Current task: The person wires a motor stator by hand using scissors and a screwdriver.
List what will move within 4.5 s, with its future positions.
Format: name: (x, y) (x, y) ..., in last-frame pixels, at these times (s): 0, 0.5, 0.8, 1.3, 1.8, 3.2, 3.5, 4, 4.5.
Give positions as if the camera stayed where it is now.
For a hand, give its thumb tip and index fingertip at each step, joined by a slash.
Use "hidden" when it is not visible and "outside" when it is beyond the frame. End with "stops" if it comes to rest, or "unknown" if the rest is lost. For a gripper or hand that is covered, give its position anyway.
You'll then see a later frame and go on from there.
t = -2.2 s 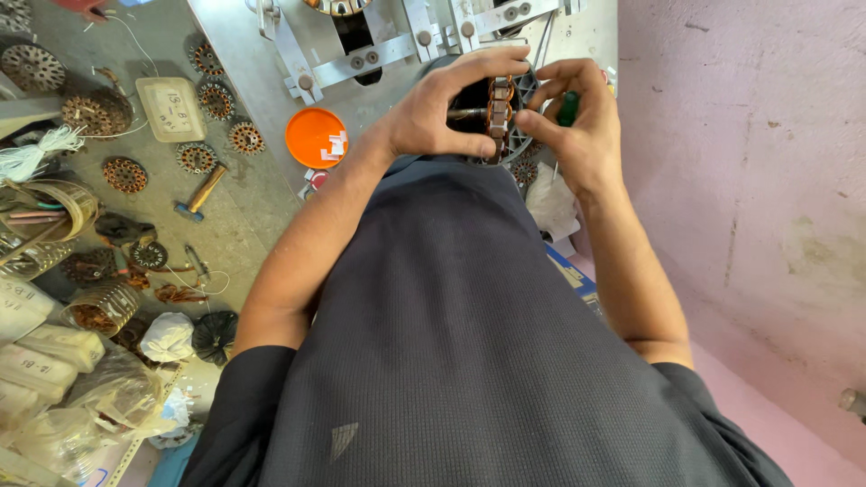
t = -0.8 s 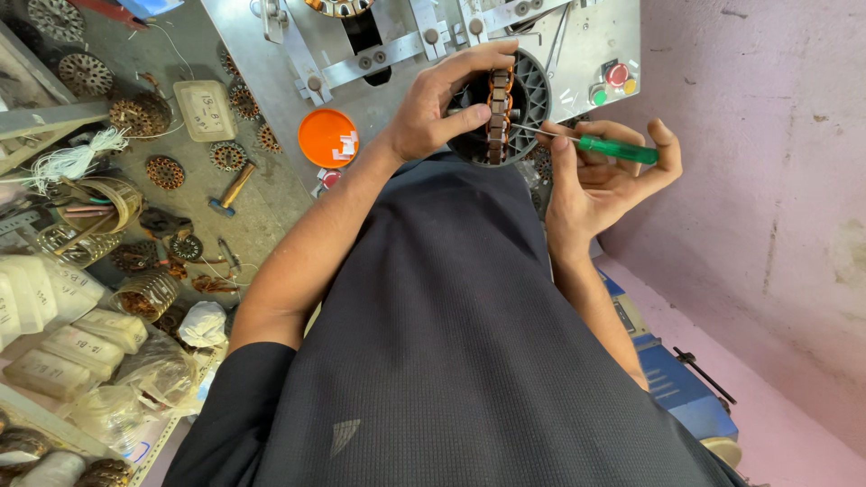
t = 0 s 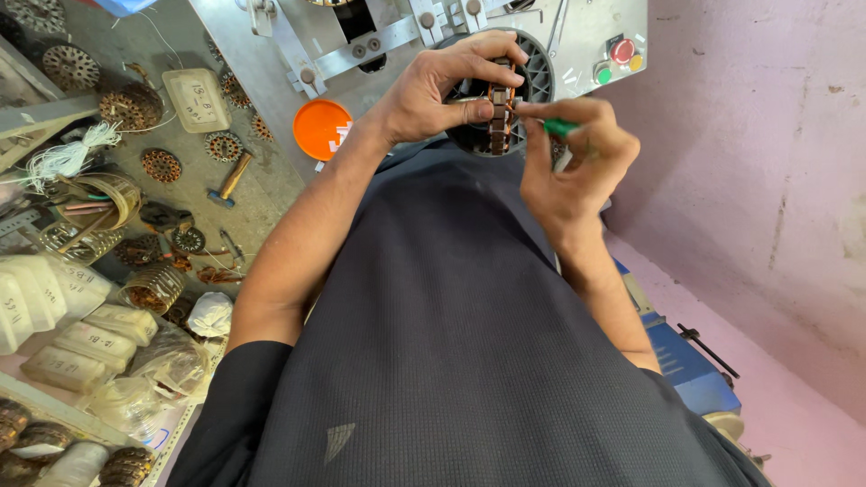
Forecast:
green-handled screwdriver: (551, 124) (563, 89) (586, 64) (593, 108) (582, 117) (481, 154) (503, 153) (513, 163) (549, 188)
copper-wound stator with shaft: (499, 108) (496, 110) (488, 111) (469, 92) stops
small white insulation piece: hidden hidden hidden hidden hidden (425, 137) (438, 131) (465, 150) (497, 165)
left hand: (493, 117)/(513, 83) (492, 103)/(513, 80) (491, 106)/(509, 82) (452, 103)/(452, 71) (333, 134)/(323, 122) (412, 134)/(409, 127) (427, 133)/(417, 126) (459, 144)/(455, 141) (487, 167)/(483, 152)
right hand: (530, 121)/(576, 138) (539, 85)/(615, 45) (550, 66)/(616, 22) (562, 96)/(627, 88) (561, 101)/(591, 73) (436, 141)/(439, 126) (452, 132)/(457, 123) (477, 142)/(483, 133) (506, 164)/(516, 153)

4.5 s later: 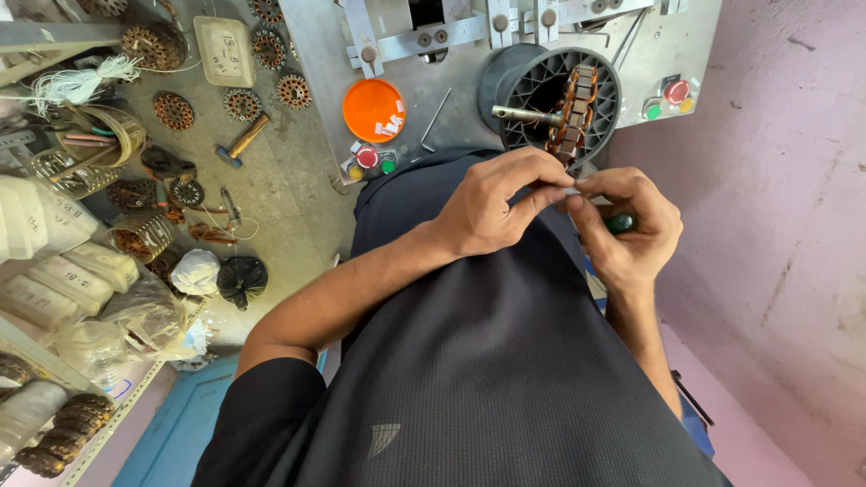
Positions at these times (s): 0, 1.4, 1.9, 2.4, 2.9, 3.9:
green-handled screwdriver: (614, 225) (606, 189) (641, 147) (631, 144) (624, 152) (659, 196)
copper-wound stator with shaft: (574, 116) (574, 141) (569, 141) (559, 148) (567, 148) (587, 133)
small white insulation piece: (570, 192) (583, 146) (577, 144) (569, 149) hidden hidden
left hand: (562, 192)/(564, 178) (564, 138)/(590, 124) (559, 145)/(587, 121) (549, 166)/(579, 126) (551, 169)/(593, 107) (562, 150)/(610, 96)
right hand: (574, 192)/(588, 184) (587, 152)/(595, 151) (584, 151)/(596, 141) (571, 151)/(584, 139) (578, 147)/(599, 132) (622, 173)/(719, 200)

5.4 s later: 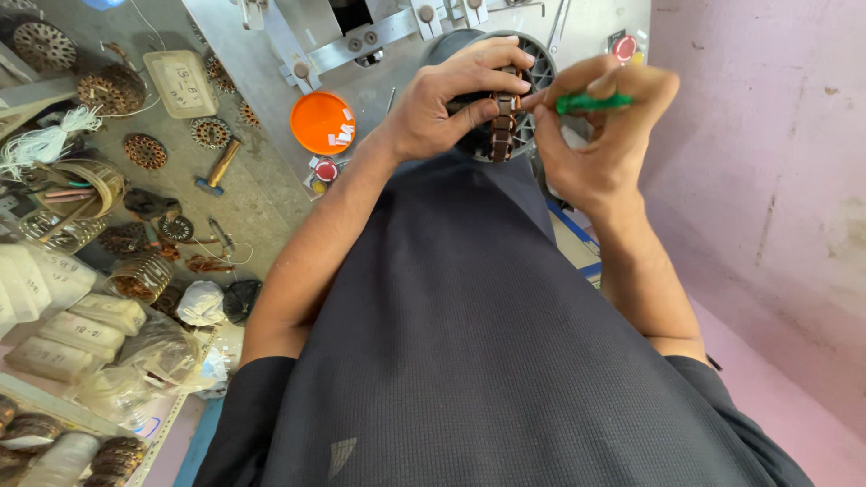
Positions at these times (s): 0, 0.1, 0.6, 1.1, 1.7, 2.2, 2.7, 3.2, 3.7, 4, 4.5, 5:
green-handled screwdriver: (574, 104) (563, 113) (591, 96) (497, 173) (512, 183) (524, 191) (525, 163) (517, 178) (519, 176) (515, 184) (543, 168) (544, 151)
copper-wound stator with shaft: (505, 114) (497, 115) (476, 94) (476, 94) (476, 94) (476, 94) (476, 94) (476, 94) (476, 94) (476, 94) (475, 101) (491, 112)
small white insulation piece: hidden hidden hidden hidden (427, 216) (468, 185) (481, 154) (478, 157) (476, 161) (475, 166) (509, 132) (507, 114)
left hand: (502, 109)/(523, 85) (496, 108)/(513, 79) (287, 148)/(246, 144) (297, 152)/(293, 149) (416, 212)/(418, 193) (457, 189)/(452, 184) (471, 164)/(472, 150) (465, 164)/(466, 143) (467, 169)/(463, 155) (466, 170)/(462, 159) (468, 132)/(476, 82) (476, 116)/(509, 83)
right hand: (545, 98)/(606, 81) (539, 105)/(597, 98) (560, 94)/(654, 70) (482, 161)/(478, 136) (441, 215)/(440, 212) (477, 186)/(483, 176) (495, 156)/(504, 147) (483, 161)/(495, 154) (482, 164)/(493, 153) (482, 165)/(492, 157) (511, 138)/(523, 130) (515, 121)/(526, 115)

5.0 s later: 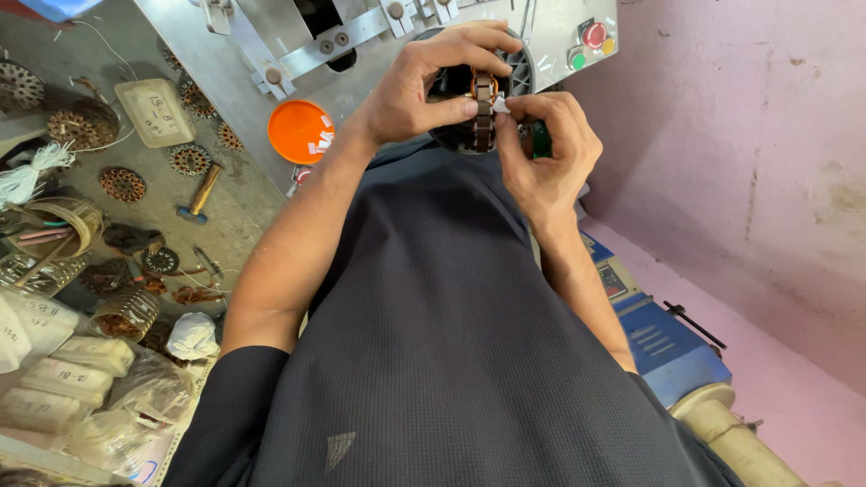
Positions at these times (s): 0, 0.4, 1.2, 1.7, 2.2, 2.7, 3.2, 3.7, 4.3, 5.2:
green-handled screwdriver: (539, 138) (520, 140) (553, 97) (540, 91) (531, 101) (546, 105) (567, 126) (557, 153) (547, 112) (549, 101)
left hand: (468, 110)/(499, 74) (477, 114)/(500, 83) (474, 125)/(491, 84) (467, 136)/(489, 83) (466, 132)/(488, 77) (480, 179)/(490, 34) (487, 150)/(512, 47) (472, 108)/(508, 56) (476, 110)/(499, 83) (485, 99)/(506, 76)
right hand: (508, 111)/(518, 104) (503, 112)/(510, 108) (503, 114)/(511, 102) (490, 109)/(504, 98) (484, 112)/(499, 95) (522, 109)/(540, 64) (567, 122)/(617, 109) (529, 136)/(595, 162) (521, 110)/(576, 108) (528, 92)/(572, 78)

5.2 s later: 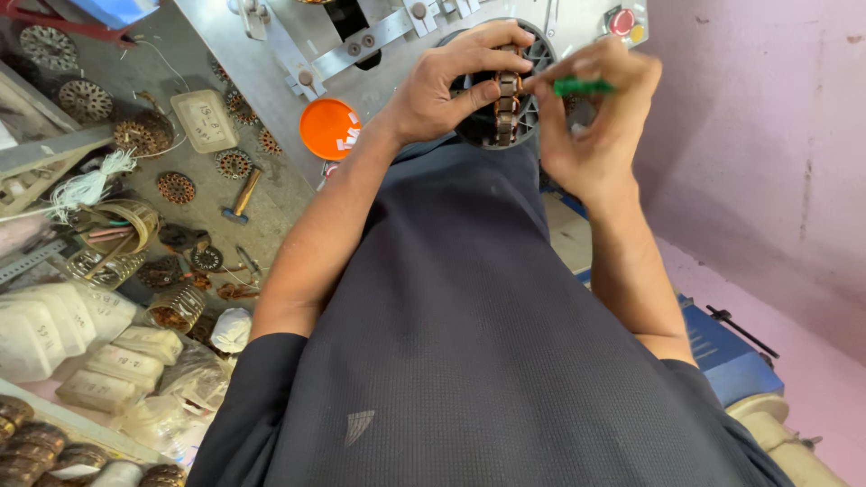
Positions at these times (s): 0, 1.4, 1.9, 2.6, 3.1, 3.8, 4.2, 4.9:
green-handled screwdriver: (568, 87) hidden (446, 189) (490, 189) (477, 191) (485, 183) (519, 170) (508, 187)
small white insulation piece: hidden hidden (416, 191) (442, 213) (436, 222) (446, 221) (454, 166) (448, 172)
small white insulation piece: hidden hidden hidden hidden hidden (443, 225) (357, 133) (326, 142)
left hand: (504, 90)/(524, 65) (402, 219)/(403, 211) (409, 198)/(399, 181) (427, 216)/(431, 209) (424, 223)/(424, 220) (431, 221)/(433, 219) (351, 137)/(348, 133) (436, 179)/(428, 157)
right hand: (546, 79)/(591, 60) (400, 176)/(395, 172) (421, 194)/(416, 185) (453, 215)/(453, 204) (448, 224)/(445, 211) (454, 218)/(449, 209) (463, 164)/(469, 158) (462, 174)/(468, 167)

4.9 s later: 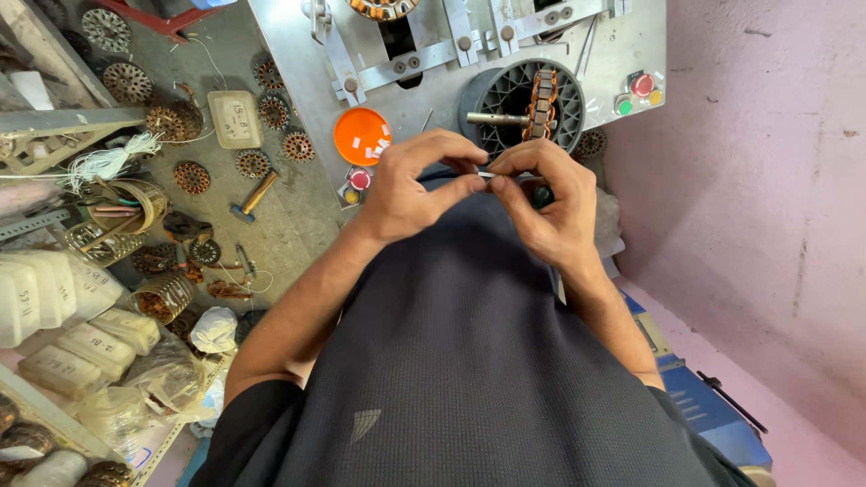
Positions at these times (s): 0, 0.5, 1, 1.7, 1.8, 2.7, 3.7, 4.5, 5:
green-handled screwdriver: (540, 196) (553, 202) (577, 206) (603, 186) (601, 185) (576, 155) (604, 122) (624, 293) (625, 170)
copper-wound stator with shaft: (540, 111) (540, 111) (540, 111) (551, 125) (553, 125) (549, 133) (541, 135) (540, 112) (546, 135)
small white insulation piece: (484, 174) (505, 179) (527, 176) (569, 143) (567, 140) hidden hidden hidden hidden
left hand: (471, 181)/(469, 158) (495, 180)/(493, 171) (520, 181)/(523, 165) (545, 142)/(564, 96) (547, 131)/(577, 87) (547, 135)/(562, 116) (533, 153)/(558, 112) (536, 160)/(571, 49) (548, 174)/(592, 83)
right hand: (497, 179)/(505, 172) (514, 178)/(522, 170) (539, 174)/(545, 167) (572, 149)/(584, 142) (571, 146)/(581, 142) (562, 139)/(568, 131) (558, 136)/(570, 128) (599, 297)/(625, 288) (627, 161)/(670, 164)

